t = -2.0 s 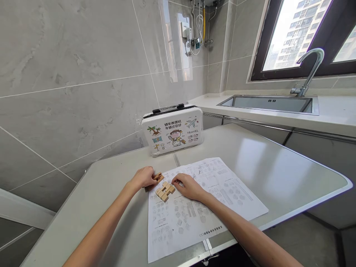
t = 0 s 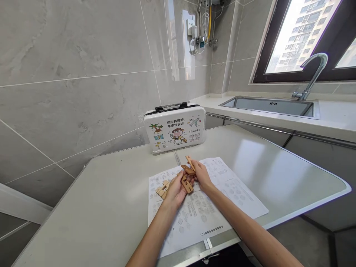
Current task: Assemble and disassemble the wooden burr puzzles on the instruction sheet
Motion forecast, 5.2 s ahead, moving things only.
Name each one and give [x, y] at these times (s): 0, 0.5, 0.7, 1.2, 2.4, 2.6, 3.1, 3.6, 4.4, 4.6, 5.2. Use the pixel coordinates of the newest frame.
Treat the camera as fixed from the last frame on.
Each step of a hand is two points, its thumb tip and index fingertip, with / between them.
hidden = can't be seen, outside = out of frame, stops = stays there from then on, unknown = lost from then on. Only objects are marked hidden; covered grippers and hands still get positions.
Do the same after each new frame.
dark wooden slotted puzzle piece: [190, 162] [184, 165] [183, 164] [182, 164] [183, 164] [183, 164] [181, 164] stops
dark wooden slotted puzzle piece: [186, 180] [180, 185] [181, 185] [177, 178] [180, 178] [182, 176] [180, 174] [181, 174] stops
left hand: [184, 170]/[187, 170] [181, 169]/[184, 173] [181, 170]/[183, 174] [177, 168]/[178, 178] [180, 171]/[183, 177] [183, 172]/[186, 176] [183, 174]/[185, 178] stops
right hand: [191, 160]/[189, 165] [184, 163]/[180, 168] [184, 163]/[181, 169] [183, 165]/[181, 171] [186, 162]/[186, 170] [186, 162]/[185, 169] [184, 164]/[179, 162] stops

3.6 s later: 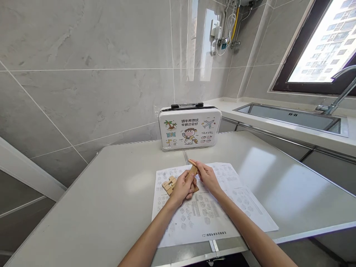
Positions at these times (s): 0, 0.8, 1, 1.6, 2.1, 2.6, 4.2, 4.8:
dark wooden slotted puzzle piece: [193, 163] [194, 163] [193, 164] [193, 164] [193, 165] [192, 165] [187, 170] [181, 165]
dark wooden slotted puzzle piece: [192, 171] [194, 172] [194, 173] [193, 174] [193, 174] [192, 174] [189, 175] [183, 166]
left hand: [196, 172]/[196, 176] [197, 173]/[196, 177] [197, 172]/[196, 177] [197, 173]/[196, 178] [197, 173]/[196, 177] [196, 173]/[195, 178] [193, 172]/[193, 179] [183, 166]/[187, 171]
right hand: [197, 162]/[189, 162] [198, 162]/[190, 162] [197, 162]/[190, 162] [196, 162]/[189, 162] [196, 164]/[188, 163] [196, 163]/[189, 163] [191, 167]/[189, 175] [194, 166]/[193, 172]

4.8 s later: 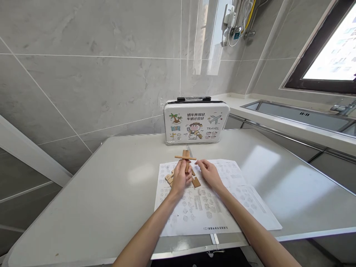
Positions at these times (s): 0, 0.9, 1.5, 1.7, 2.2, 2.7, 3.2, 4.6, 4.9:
dark wooden slotted puzzle piece: [186, 159] [187, 160] [188, 160] [187, 160] [186, 160] [190, 162] [191, 166] [191, 161] [193, 161]
dark wooden notched puzzle piece: [195, 180] [193, 174] [193, 172] [194, 170] [201, 157] [198, 158] [195, 159] stops
left hand: [187, 160]/[190, 165] [187, 160]/[191, 164] [187, 161]/[192, 163] [187, 161]/[191, 163] [186, 159]/[190, 161] [189, 161]/[193, 164] [189, 161]/[193, 166] [197, 167]/[197, 175] [195, 165]/[195, 173]
right hand: [198, 160]/[196, 166] [191, 177]/[192, 175] [191, 176]/[192, 177] [192, 174]/[192, 176] [202, 156]/[201, 161] [201, 159]/[196, 158] [201, 158]/[198, 157] [197, 162]/[196, 164] [197, 162]/[199, 168]

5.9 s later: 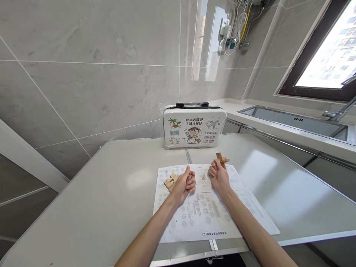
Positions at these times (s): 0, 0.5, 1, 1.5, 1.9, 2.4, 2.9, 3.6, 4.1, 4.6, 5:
light wooden notched puzzle block: [175, 177] [175, 177] [175, 177] [175, 177] [183, 187] [185, 180] [188, 171] [186, 172] [185, 172] [182, 177] [180, 185]
light wooden notched puzzle block: [168, 184] [168, 184] [168, 184] [168, 184] [168, 184] [174, 183] [172, 175] [172, 173] [172, 174] [174, 174] [179, 177]
left hand: [189, 166]/[193, 176] [190, 167]/[194, 177] [188, 164]/[186, 173] [166, 170]/[166, 175] [169, 180]/[173, 175] [172, 196]/[177, 177] [175, 184]/[171, 170] [176, 182]/[171, 167] [178, 183]/[173, 168] [181, 185]/[176, 168] [185, 189]/[183, 172]
right hand: [216, 159]/[217, 164] [224, 159]/[222, 164] [207, 159]/[207, 165] [187, 175]/[188, 176] [182, 198]/[180, 175] [184, 190]/[183, 175] [188, 181]/[187, 163] [186, 176]/[187, 172] [186, 176]/[185, 171] [184, 182]/[182, 176] [183, 189]/[178, 183]

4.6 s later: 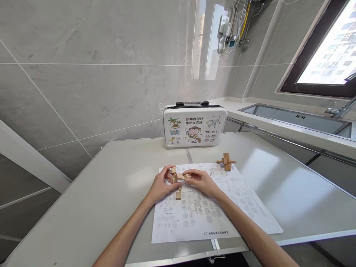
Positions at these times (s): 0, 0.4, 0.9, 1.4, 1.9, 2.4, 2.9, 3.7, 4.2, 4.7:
light wooden notched puzzle block: [183, 177] [181, 185] [183, 173] [190, 164] [185, 172] [183, 173] [183, 172] [181, 171] [182, 173] [176, 170]
light wooden notched puzzle block: [174, 174] [179, 177] [179, 176] [179, 169] [178, 172] [184, 172] [184, 172] [185, 171] [184, 174] [178, 169]
left hand: [182, 184]/[176, 167] [186, 189]/[183, 172] [179, 176]/[181, 174] [174, 169]/[175, 169] [178, 172]/[179, 169] [182, 176]/[181, 172] [182, 177]/[181, 172] [182, 175]/[181, 173] [183, 178]/[183, 173] [178, 173]/[177, 169]
right hand: [185, 181]/[182, 175] [184, 189]/[179, 182] [184, 181]/[182, 176] [190, 171]/[188, 168] [187, 178]/[191, 170] [183, 180]/[192, 170] [183, 179]/[192, 171] [184, 178]/[192, 169] [186, 177]/[189, 171] [183, 180]/[186, 174]

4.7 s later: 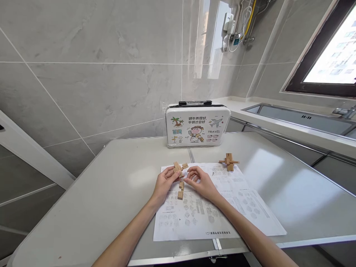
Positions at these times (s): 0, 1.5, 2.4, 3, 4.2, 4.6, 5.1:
light wooden notched puzzle block: [178, 168] [175, 168] [179, 172] [180, 172] [181, 176] [181, 175] [185, 178]
light wooden notched puzzle block: [181, 168] [178, 169] [182, 174] [183, 176] stops
light wooden notched puzzle block: [181, 191] [188, 174] [185, 174] [186, 174] [185, 178] stops
left hand: [180, 172]/[179, 168] [175, 168]/[174, 167] [177, 172]/[179, 166] [178, 172]/[179, 169] [189, 185]/[185, 169] stops
right hand: [185, 179]/[188, 173] [190, 171]/[189, 169] [190, 174]/[188, 173] [189, 177]/[188, 174] [188, 177]/[185, 174] [191, 171]/[186, 170] [190, 172]/[191, 184]

